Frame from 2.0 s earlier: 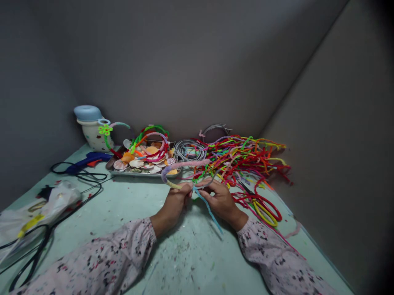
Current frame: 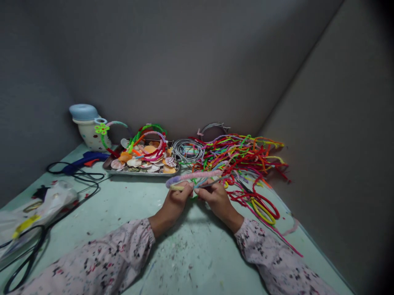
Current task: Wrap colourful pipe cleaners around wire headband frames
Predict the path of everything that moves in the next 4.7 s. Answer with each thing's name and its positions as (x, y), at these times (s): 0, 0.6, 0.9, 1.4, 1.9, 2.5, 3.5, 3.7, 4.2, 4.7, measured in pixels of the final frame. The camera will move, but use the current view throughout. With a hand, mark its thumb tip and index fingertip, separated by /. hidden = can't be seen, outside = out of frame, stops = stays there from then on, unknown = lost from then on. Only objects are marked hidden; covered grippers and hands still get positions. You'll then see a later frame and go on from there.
pastel pink and purple wrapped headband: (192, 175) (194, 180) (196, 186) (197, 188) (199, 191) (201, 193) (192, 180) (193, 181) (192, 188) (191, 194)
light blue pipe cleaner: (202, 183) (203, 173) (204, 167) (205, 166) (204, 166) (203, 165) (200, 164) (201, 165) hidden hidden
right hand: (196, 189)/(198, 192) (197, 188)/(199, 192) (199, 188)/(201, 195) (200, 188)/(201, 195) (200, 187)/(201, 194) (201, 189)/(202, 193) (197, 188)/(194, 186) stops

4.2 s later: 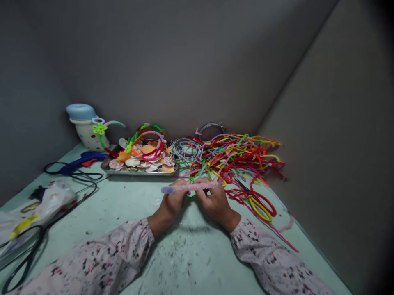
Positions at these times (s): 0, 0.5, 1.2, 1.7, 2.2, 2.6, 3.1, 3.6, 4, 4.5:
pastel pink and purple wrapped headband: (190, 187) (189, 193) (188, 190) (190, 182) (190, 182) (190, 178) (191, 178) (183, 172) (178, 167) (182, 168)
light blue pipe cleaner: hidden hidden hidden hidden hidden (194, 185) (195, 186) (205, 204) (205, 206) (201, 208)
right hand: (197, 187)/(193, 186) (197, 189)/(192, 184) (199, 188)/(193, 185) (198, 183)/(197, 188) (199, 183)/(197, 189) (199, 182)/(197, 191) (198, 183)/(199, 193) (200, 183)/(195, 187) (194, 188)/(190, 185) (194, 189)/(191, 185)

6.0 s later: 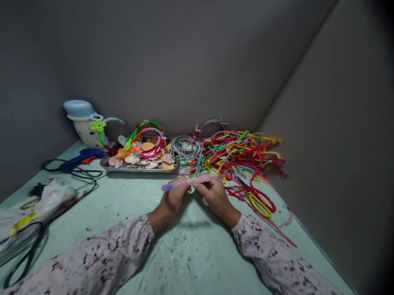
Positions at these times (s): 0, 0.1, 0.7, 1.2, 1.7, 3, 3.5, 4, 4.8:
pastel pink and purple wrapped headband: (190, 182) (190, 182) (195, 192) (195, 189) (196, 187) (189, 180) (190, 179) (189, 185) (189, 185)

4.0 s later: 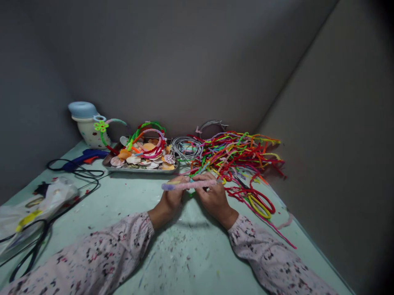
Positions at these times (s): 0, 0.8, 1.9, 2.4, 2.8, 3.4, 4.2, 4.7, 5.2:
pastel pink and purple wrapped headband: (189, 185) (189, 185) (194, 181) (194, 180) (185, 169) (188, 171) (193, 180) (193, 183) (195, 188)
light blue pipe cleaner: hidden hidden (198, 191) (204, 202) (204, 199) (203, 199) (199, 185) (200, 174) (200, 175)
right hand: (196, 183)/(192, 181) (196, 182)/(193, 180) (198, 182)/(197, 187) (198, 180)/(200, 188) (199, 184)/(195, 182) (197, 186)/(194, 183) (196, 185)/(195, 186) (196, 183)/(199, 189) (197, 185)/(199, 187)

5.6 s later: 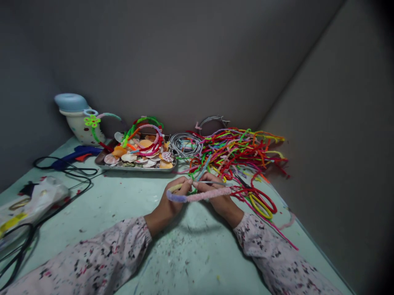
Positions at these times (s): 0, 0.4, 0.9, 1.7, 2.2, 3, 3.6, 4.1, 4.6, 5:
pastel pink and purple wrapped headband: (197, 197) (194, 189) (191, 180) (189, 182) (190, 181) (191, 186) (190, 186) (191, 175) stops
light blue pipe cleaner: (199, 175) (199, 173) (200, 164) (201, 166) (202, 166) hidden hidden (194, 183) (194, 184) (203, 197)
right hand: (195, 182)/(200, 187) (197, 183)/(199, 187) (194, 182)/(198, 185) (194, 184)/(194, 184) (194, 182)/(193, 181) (199, 182)/(193, 180) (199, 181)/(195, 182) (199, 178)/(201, 189) (199, 178)/(202, 188) (199, 178)/(205, 189)

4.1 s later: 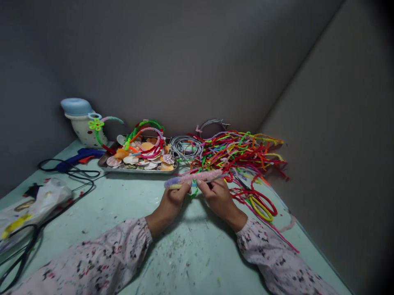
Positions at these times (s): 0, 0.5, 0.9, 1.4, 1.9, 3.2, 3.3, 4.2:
pastel pink and purple wrapped headband: (192, 177) (192, 178) (192, 178) (194, 178) (186, 178) (186, 172) (186, 171) (192, 183)
light blue pipe cleaner: (195, 185) (195, 186) (203, 199) (204, 199) (202, 200) (196, 191) (196, 189) (196, 170)
right hand: (200, 180)/(201, 191) (199, 180)/(202, 190) (199, 180)/(205, 191) (199, 180)/(203, 192) (205, 184)/(198, 178) (197, 186)/(194, 185) (196, 186)/(194, 185) (196, 184)/(198, 188)

